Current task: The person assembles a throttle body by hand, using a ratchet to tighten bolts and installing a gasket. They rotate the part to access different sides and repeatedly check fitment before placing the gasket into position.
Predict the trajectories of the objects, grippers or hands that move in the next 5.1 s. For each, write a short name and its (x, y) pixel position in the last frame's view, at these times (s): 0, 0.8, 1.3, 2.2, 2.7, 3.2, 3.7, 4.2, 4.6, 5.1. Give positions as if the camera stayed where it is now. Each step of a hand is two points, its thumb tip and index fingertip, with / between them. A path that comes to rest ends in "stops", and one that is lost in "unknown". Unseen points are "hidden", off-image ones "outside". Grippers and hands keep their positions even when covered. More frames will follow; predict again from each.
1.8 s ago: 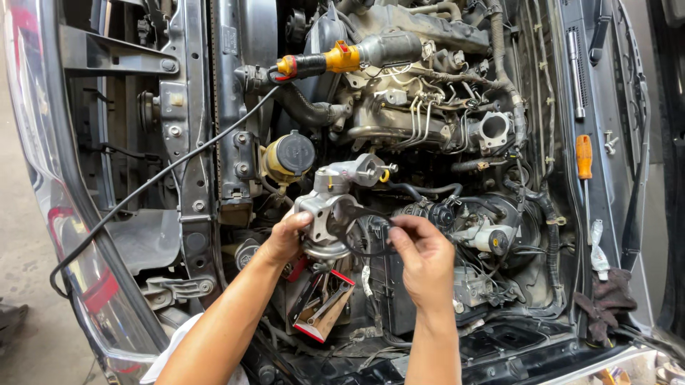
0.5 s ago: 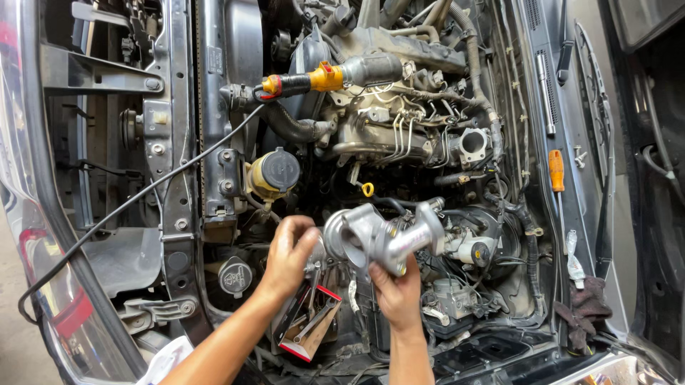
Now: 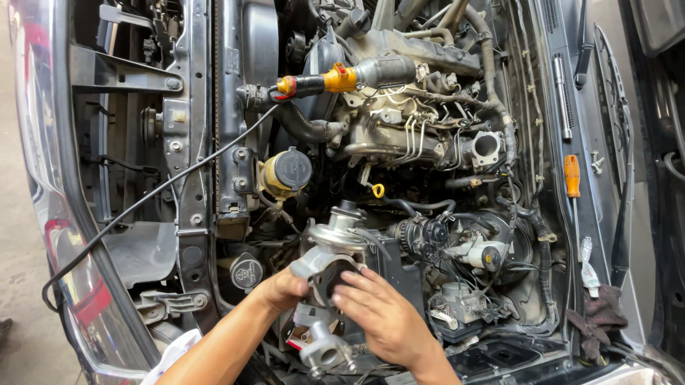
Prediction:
silver throttle body with round diaphragm cap: (330, 274) (320, 282) (332, 301) (322, 280) (318, 284) (319, 278) (326, 271) (324, 267) (331, 284) (334, 285)
thin dark metal gasket: (338, 280) hidden hidden (358, 284) (354, 279) (345, 286) (346, 286) (352, 278) (362, 298) (365, 303)
left hand: (303, 285)/(344, 254) (286, 277)/(341, 257) (301, 303)/(352, 276) (343, 322)/(339, 306) (345, 325)/(345, 261) (339, 324)/(346, 282) (324, 309)/(347, 279) (336, 297)/(346, 268) (340, 320)/(347, 301) (343, 319)/(356, 295)
right hand: (366, 313)/(341, 293) (373, 305)/(368, 270) (353, 326)/(356, 287) (360, 315)/(361, 296) (348, 312)/(343, 297) (341, 318)/(337, 294) (339, 332)/(341, 306) (336, 328)/(345, 301) (342, 348)/(354, 323) (352, 356)/(360, 324)

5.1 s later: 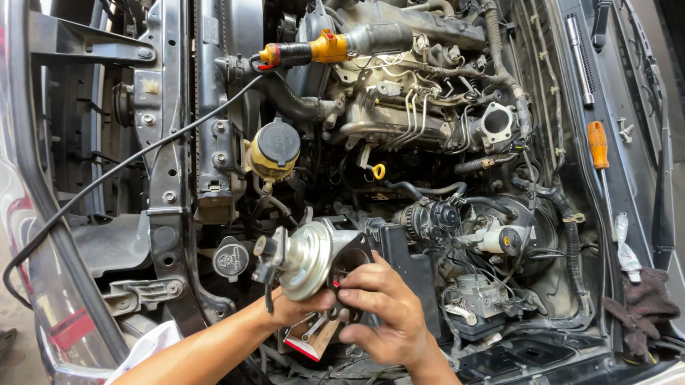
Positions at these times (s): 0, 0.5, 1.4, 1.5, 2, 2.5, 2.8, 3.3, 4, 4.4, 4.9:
silver throttle body with round diaphragm cap: (323, 263) (328, 274) (336, 282) (335, 280) (336, 274) (338, 271) (337, 273) (334, 279) (332, 277) (330, 278) (328, 281)
thin dark metal gasket: (352, 272) (354, 290) (358, 299) (358, 297) (361, 290) (360, 288) (360, 290) (358, 293) (356, 291) (356, 291) (353, 295)
left hand: (334, 301)/(350, 274) (328, 302)/(357, 265) (318, 320)/(357, 288) (317, 319)/(355, 288) (325, 312)/(361, 278) (328, 305)/(358, 290) (324, 311)/(356, 292) (325, 322)/(357, 285) (325, 312)/(354, 286) (331, 320)/(358, 287) (330, 327)/(356, 287)
right hand: (338, 338)/(346, 297) (370, 284)/(375, 265) (370, 279)/(382, 262) (371, 277)/(381, 260) (371, 273)/(382, 255) (371, 271)/(378, 244) (369, 272)/(377, 247) (369, 274)/(380, 273) (369, 273)/(378, 273) (368, 273)/(378, 274) (366, 279)/(377, 283)

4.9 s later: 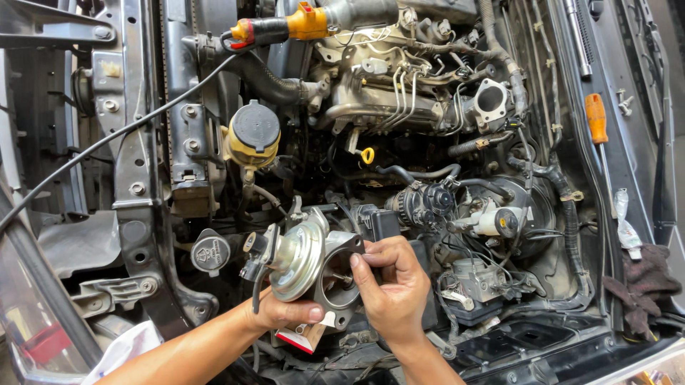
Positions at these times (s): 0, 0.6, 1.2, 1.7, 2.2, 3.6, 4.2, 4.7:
silver throttle body with round diaphragm cap: (315, 265) (311, 265) (312, 268) (312, 270) (312, 268) (322, 261) (326, 265) (343, 260)
left hand: (317, 313)/(345, 270) (314, 312)/(343, 270) (313, 317)/(345, 275) (311, 323)/(342, 273) (306, 316)/(337, 273) (316, 310)/(343, 268) (353, 325)/(343, 271) (340, 330)/(336, 244)
right hand: (355, 260)/(366, 264) (353, 261)/(364, 264) (356, 264)/(366, 265) (356, 266)/(366, 245) (357, 264)/(368, 244) (361, 254)/(368, 235) (346, 255)/(352, 232) (364, 245)/(358, 230)

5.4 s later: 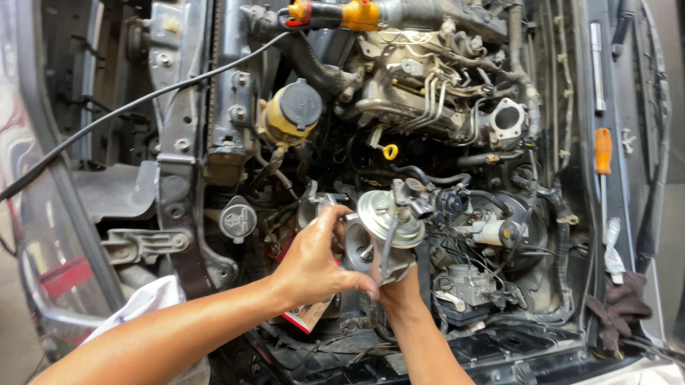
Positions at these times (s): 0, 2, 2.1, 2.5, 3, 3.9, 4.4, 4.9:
silver throttle body with round diaphragm cap: (380, 235) hidden hidden hidden (389, 195) (383, 206) (381, 204) (351, 201)

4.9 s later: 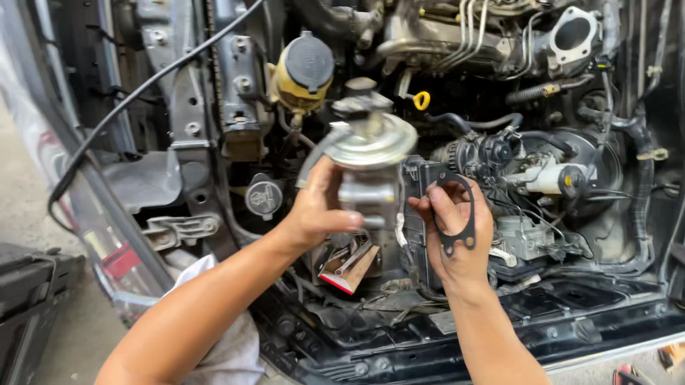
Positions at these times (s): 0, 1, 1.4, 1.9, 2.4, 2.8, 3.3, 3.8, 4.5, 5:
silver throttle body with round diaphragm cap: (367, 166) (314, 135) (307, 129) (292, 129) (306, 139) (334, 171) (350, 206) (365, 201) (372, 207) (369, 206)
thin dark metal gasket: (453, 210) (425, 199) (437, 198) (478, 191) (444, 195) (405, 205) (384, 225) (373, 219) (378, 230) (377, 229)
left hand: (357, 218)/(364, 145) (281, 171)/(320, 120) (272, 164)/(322, 116) (258, 157)/(304, 129) (279, 168)/(327, 121) (333, 231)/(356, 157) (363, 276)/(374, 203) (336, 249)/(380, 196) (331, 251)/(386, 195) (335, 259)/(386, 204)
right hand: (439, 194)/(444, 184) (459, 187)/(456, 179) (472, 184)/(468, 178) (510, 181)/(502, 176) (477, 188)/(472, 179) (438, 198)/(441, 198) (409, 210)/(418, 208) (377, 260)/(398, 236) (365, 270)/(368, 254) (364, 270)/(368, 255)

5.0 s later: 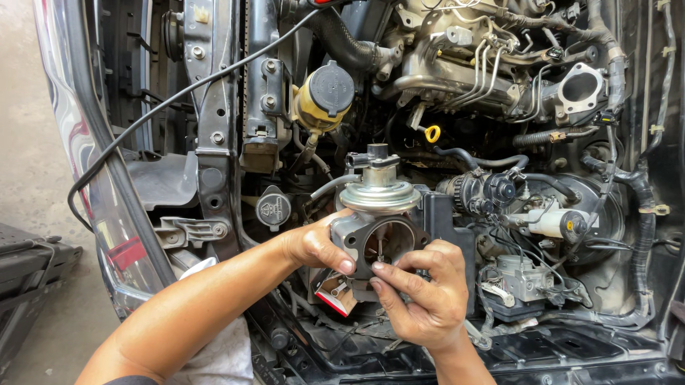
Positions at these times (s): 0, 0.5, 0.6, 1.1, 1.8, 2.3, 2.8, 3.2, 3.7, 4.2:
silver throttle body with round diaphragm cap: (380, 222) (383, 219) (382, 218) (379, 216) (358, 213) (363, 238) (399, 254) (437, 294) (464, 296) (481, 289)
left hand: (345, 268)/(396, 222) (343, 253)/(401, 210) (347, 256)/(402, 208) (354, 257)/(401, 204) (369, 259)/(369, 214) (375, 289)/(363, 232) (365, 303)/(363, 228) (322, 288)/(354, 244) (380, 326)/(380, 273) (376, 344)/(367, 309)
right hand: (371, 279)/(378, 265) (374, 273)/(380, 261) (374, 274)/(380, 262) (375, 273)/(381, 262) (392, 257)/(405, 221) (386, 263)/(374, 223) (445, 255)/(395, 235) (515, 294)/(447, 258) (545, 309)/(499, 264) (553, 309)/(522, 266)

